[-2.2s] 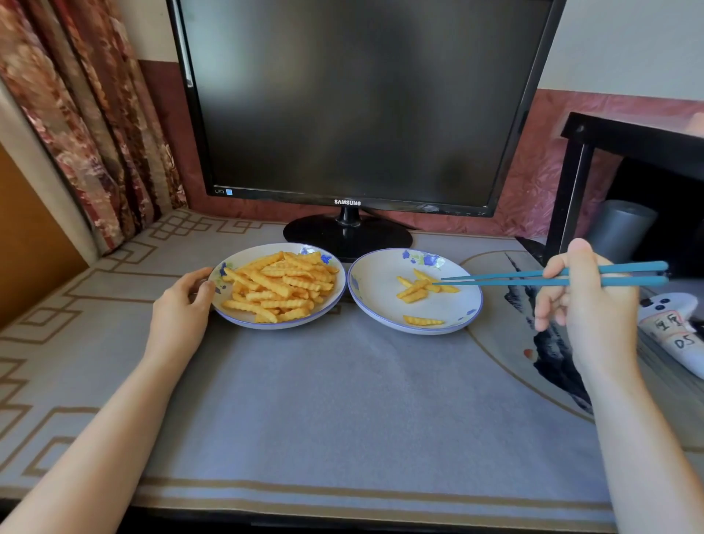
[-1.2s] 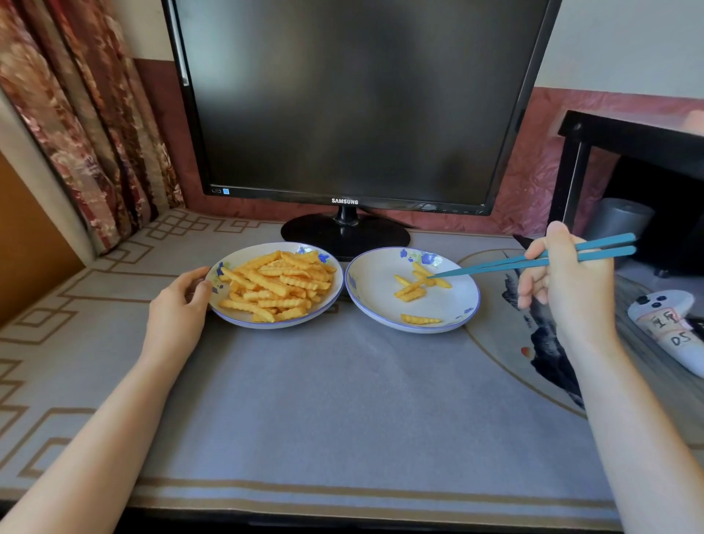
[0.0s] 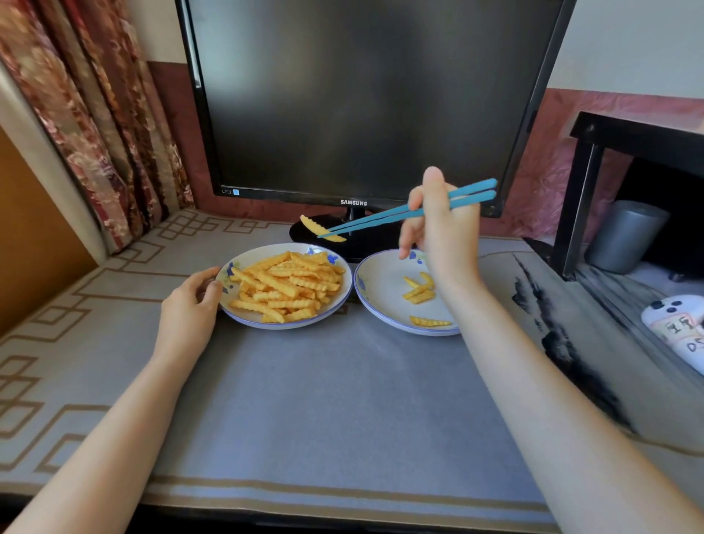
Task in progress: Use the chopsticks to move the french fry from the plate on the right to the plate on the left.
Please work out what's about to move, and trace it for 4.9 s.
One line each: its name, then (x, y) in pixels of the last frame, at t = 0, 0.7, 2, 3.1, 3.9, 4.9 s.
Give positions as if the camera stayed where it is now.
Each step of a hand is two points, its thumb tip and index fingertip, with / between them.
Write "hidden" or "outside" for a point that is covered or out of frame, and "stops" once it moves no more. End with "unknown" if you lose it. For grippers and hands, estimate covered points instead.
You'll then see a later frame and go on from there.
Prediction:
pair of teal chopsticks: (407, 211) (440, 218) (475, 241) (485, 243) (520, 254) (424, 272)
medium crinkle-cut fry: (416, 292) (416, 292) (363, 240) hidden hidden hidden
short crinkle-cut fry: (428, 280) (428, 280) (428, 280) (428, 280) (425, 279) (319, 294)
right hand: (429, 176)/(413, 211) (460, 182)/(445, 215) (510, 206)/(489, 243) (504, 208)/(487, 243) (544, 214)/(523, 250) (452, 234)/(435, 273)

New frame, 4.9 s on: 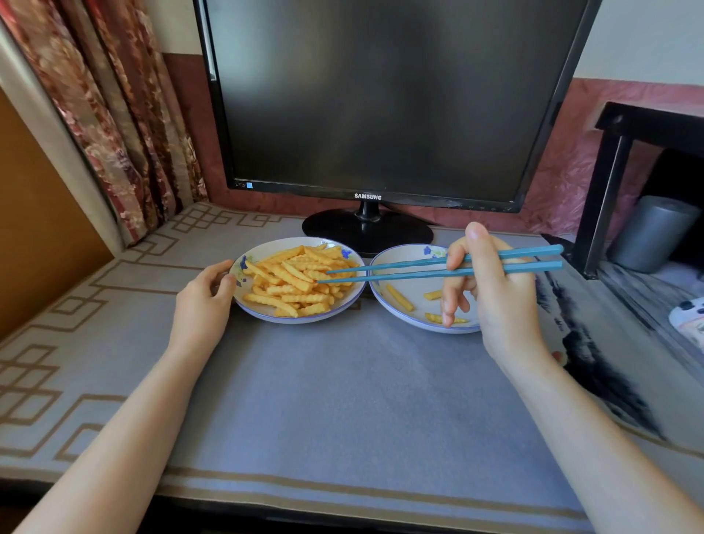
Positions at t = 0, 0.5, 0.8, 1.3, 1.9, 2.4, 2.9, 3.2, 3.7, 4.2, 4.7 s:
pair of teal chopsticks: (442, 268) (449, 271) (455, 268) (515, 256) (517, 258) (468, 249) (427, 258) (532, 239) (561, 259) (543, 238) (439, 247)
straight crinkle-cut fry: (399, 297) (399, 297) (399, 297) (399, 297) (406, 298) (333, 256) hidden hidden hidden hidden hidden
stubby crinkle-cut fry: (435, 295) (435, 295) (435, 295) (435, 295) (435, 295) (435, 295) (435, 295) (435, 295) (437, 294) (406, 244) (327, 250)
right hand: (472, 228)/(454, 269) (472, 229)/(459, 272) (481, 224)/(466, 268) (534, 212)/(522, 250) (532, 207)/(519, 252) (501, 204)/(483, 252) (456, 218)/(439, 259) (569, 195)/(542, 231) (593, 217)/(569, 246) (585, 202)/(561, 233) (479, 210)/(457, 248)

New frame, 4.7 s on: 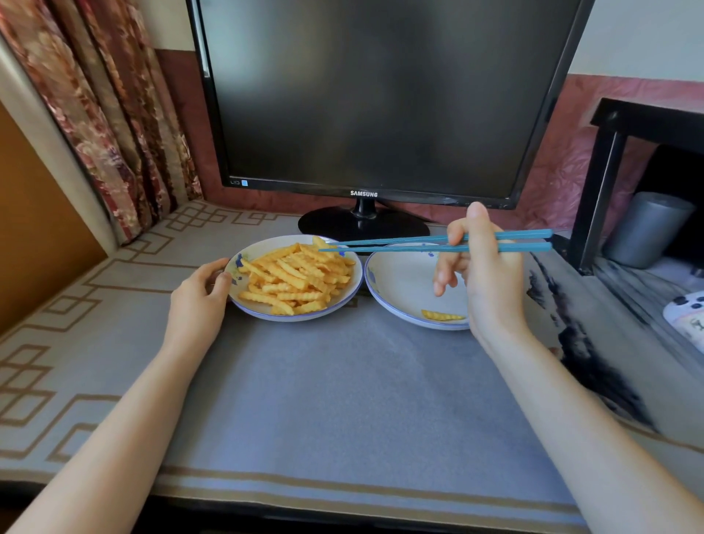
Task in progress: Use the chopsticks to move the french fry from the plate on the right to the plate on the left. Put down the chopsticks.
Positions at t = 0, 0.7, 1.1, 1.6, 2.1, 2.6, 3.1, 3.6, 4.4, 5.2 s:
pair of teal chopsticks: (436, 243) (490, 238) (559, 261) (565, 275) (493, 228) (383, 223) (395, 228) (498, 236) (575, 264) (553, 320)
tapered crinkle-cut fry: (441, 316) (441, 316) (441, 316) (447, 317) (368, 256) (300, 249) hidden hidden hidden hidden
left hand: (222, 271)/(229, 258) (222, 272)/(231, 259) (222, 272)/(230, 258) (224, 270)/(229, 259) (223, 270)/(228, 258) (223, 270)/(229, 258) (222, 270)/(228, 258) (216, 267)/(233, 260) (501, 286)/(510, 292) (540, 294)/(534, 297)
right hand: (475, 207)/(453, 245) (523, 197)/(506, 234) (590, 213)/(574, 250) (597, 225)/(585, 264) (532, 186)/(516, 223) (410, 186)/(395, 222) (426, 193)/(408, 227) (539, 199)/(512, 236) (626, 233)/(587, 267) (579, 374)/(578, 358)

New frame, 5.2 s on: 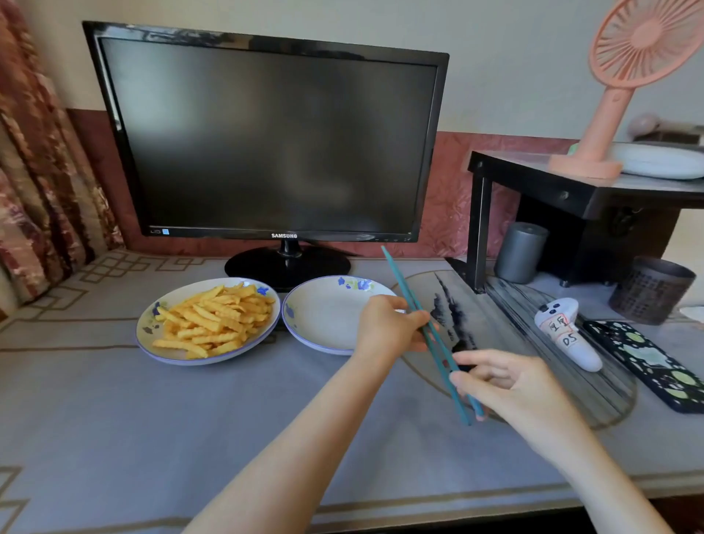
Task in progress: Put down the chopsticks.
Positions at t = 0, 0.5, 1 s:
pair of teal chopsticks: (431, 336) (445, 372) (439, 369)
left hand: (423, 315)/(421, 317) (449, 357)/(443, 339) (446, 369)/(436, 343)
right hand: (449, 378)/(446, 365) (448, 389)/(453, 383) (451, 385)/(455, 379)

